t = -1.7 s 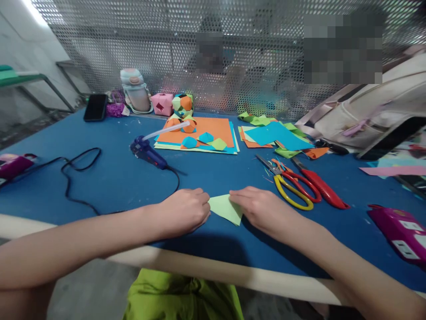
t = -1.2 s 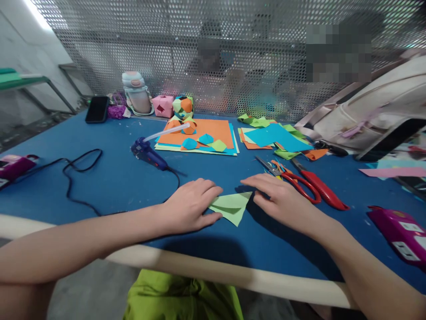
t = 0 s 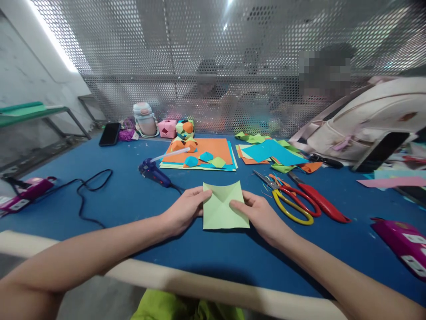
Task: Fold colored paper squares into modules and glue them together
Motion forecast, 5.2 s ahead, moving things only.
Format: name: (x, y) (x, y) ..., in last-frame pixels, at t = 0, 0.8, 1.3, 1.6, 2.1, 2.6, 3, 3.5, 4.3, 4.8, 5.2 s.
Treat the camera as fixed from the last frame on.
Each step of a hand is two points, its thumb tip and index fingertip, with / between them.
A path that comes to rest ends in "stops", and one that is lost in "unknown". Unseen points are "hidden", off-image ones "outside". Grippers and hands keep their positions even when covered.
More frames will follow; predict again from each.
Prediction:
light green paper square: (224, 206) (221, 206) (221, 209) (221, 208) (220, 208) (219, 208) (220, 211) (224, 213) (224, 217) (221, 212) (221, 213)
left hand: (216, 192)/(223, 193) (215, 190)/(222, 190) (215, 211)/(221, 195) (216, 211)/(223, 192) (218, 206)/(223, 195) (218, 209)/(221, 197) (208, 198)/(209, 198) (218, 198)/(226, 202) (220, 204)/(222, 211) (217, 199)/(220, 206) (219, 202)/(219, 212)
right hand: (229, 201)/(224, 197) (232, 197)/(231, 200) (230, 199)/(228, 201) (228, 199)/(227, 201) (230, 200)/(227, 202) (229, 201)/(226, 204) (231, 200)/(225, 200) (231, 199)/(228, 201) (232, 207)/(221, 205) (228, 208)/(227, 196) (227, 205)/(227, 208)

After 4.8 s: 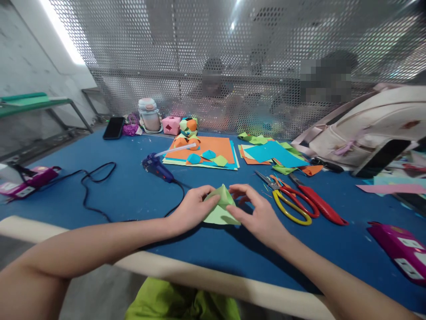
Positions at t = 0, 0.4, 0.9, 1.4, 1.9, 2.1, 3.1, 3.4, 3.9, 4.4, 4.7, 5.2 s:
light green paper square: (222, 208) (222, 209) (222, 213) (222, 217) (222, 219) (222, 220) (223, 224) (222, 226) (219, 227) (217, 220) (219, 218) (219, 221)
left hand: (219, 195)/(221, 202) (220, 198)/(220, 207) (218, 203)/(223, 206) (216, 207)/(216, 212) (223, 201)/(223, 209) (223, 202)/(223, 209) (217, 210)/(227, 209) (217, 210)/(223, 212) (220, 217)/(220, 212) (217, 210)/(217, 206) (216, 209)/(216, 203) (220, 209)/(221, 205)
right hand: (229, 204)/(228, 192) (228, 201)/(228, 204) (229, 202)/(229, 208) (227, 207)/(228, 210) (227, 206)/(231, 212) (227, 205)/(228, 210) (233, 213)/(223, 214) (231, 216)/(223, 215) (229, 217)/(222, 215) (230, 211)/(223, 209) (234, 208)/(224, 205) (226, 209)/(222, 215)

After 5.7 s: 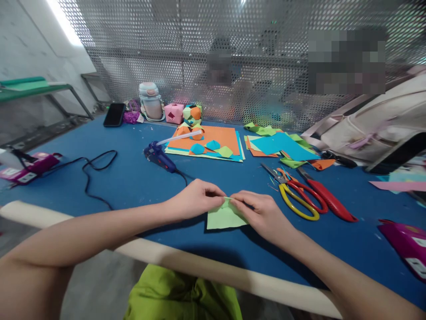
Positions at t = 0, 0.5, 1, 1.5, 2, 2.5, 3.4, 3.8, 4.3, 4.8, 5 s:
light green paper square: (224, 215) (224, 218) (224, 218) (224, 223) (224, 224) (224, 219) (223, 209) (228, 223) stops
left hand: (224, 201)/(229, 204) (221, 204)/(224, 211) (220, 206)/(225, 210) (222, 205)/(223, 212) (219, 211)/(220, 211) (217, 210)/(219, 210) (219, 202)/(218, 201) (218, 216)/(223, 214) stops
right hand: (233, 201)/(227, 208) (231, 205)/(225, 211) (233, 206)/(226, 212) (231, 208)/(224, 214) (232, 208)/(225, 213) (231, 207)/(223, 210) (234, 196)/(228, 188) (235, 209)/(237, 221) (235, 211)/(245, 224) (238, 213)/(233, 222) (234, 209)/(230, 215)

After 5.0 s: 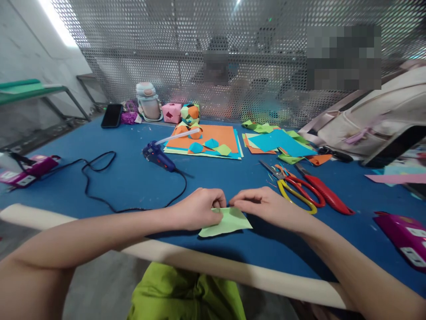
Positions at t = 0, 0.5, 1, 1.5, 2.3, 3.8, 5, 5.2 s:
light green paper square: (227, 221) (227, 224) (229, 222) (224, 228) (225, 197) (221, 200) (226, 203) (225, 203)
left hand: (217, 215)/(223, 213) (220, 214)/(225, 207) (222, 205)/(228, 213) (221, 210)/(222, 212) (223, 191)/(215, 192) (213, 193)/(220, 190) (216, 193)/(221, 192) (218, 191)/(220, 192)
right hand: (233, 206)/(230, 212) (228, 209)/(231, 219) (232, 208)/(233, 220) (228, 211)/(231, 220) (257, 169)/(261, 192) (230, 192)/(214, 181) (221, 188)/(224, 189) (222, 188)/(222, 190)

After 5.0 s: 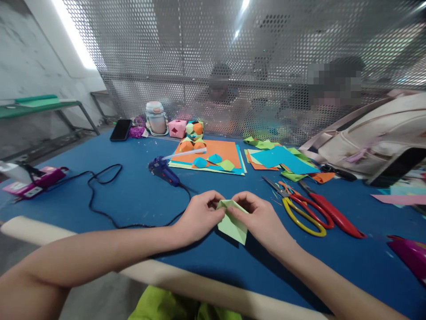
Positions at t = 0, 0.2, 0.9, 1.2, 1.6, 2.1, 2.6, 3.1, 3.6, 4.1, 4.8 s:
light green paper square: (232, 222) (231, 221) (226, 209) (223, 197) (220, 197) (223, 200) (233, 198) (233, 198) (230, 202) (233, 198) (230, 198)
left hand: (222, 211)/(227, 210) (224, 209)/(225, 209) (218, 208)/(217, 202) (218, 203)/(214, 194) (224, 202)/(219, 196) (227, 211)/(222, 198) (225, 202)/(232, 203) (227, 197)/(231, 204) (225, 199)/(225, 198) (227, 198)/(222, 213) (226, 198)/(233, 201)
right hand: (227, 206)/(230, 207) (228, 205)/(228, 208) (223, 215)/(222, 199) (222, 208)/(225, 192) (221, 199)/(218, 198) (225, 200)/(224, 200) (227, 198)/(223, 193) (229, 200)/(225, 192) (227, 196)/(231, 199) (232, 195)/(233, 195) (225, 197)/(225, 195)

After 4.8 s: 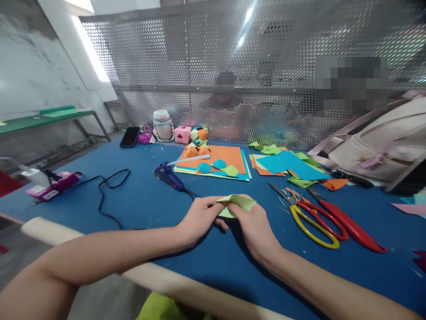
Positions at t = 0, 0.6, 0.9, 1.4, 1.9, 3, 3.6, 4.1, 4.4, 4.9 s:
light green paper square: (234, 204) (226, 199) (229, 211) (232, 222) (230, 206) (225, 210) (225, 216) (226, 214) (225, 210) (223, 206)
left hand: (230, 204)/(237, 207) (225, 202)/(228, 209) (220, 211)/(226, 219) (222, 216)/(225, 228) (223, 204)/(228, 213) (228, 211)/(228, 209) (228, 205)/(226, 211) (230, 200)/(226, 209) (229, 203)/(230, 206) (225, 200)/(227, 198)
right hand: (229, 203)/(229, 201) (224, 200)/(228, 197) (225, 207)/(220, 195) (232, 210)/(226, 211) (235, 199)/(230, 189) (228, 202)/(224, 196) (234, 205)/(228, 207) (236, 202)/(225, 204) (233, 203)/(223, 198) (228, 202)/(228, 195)

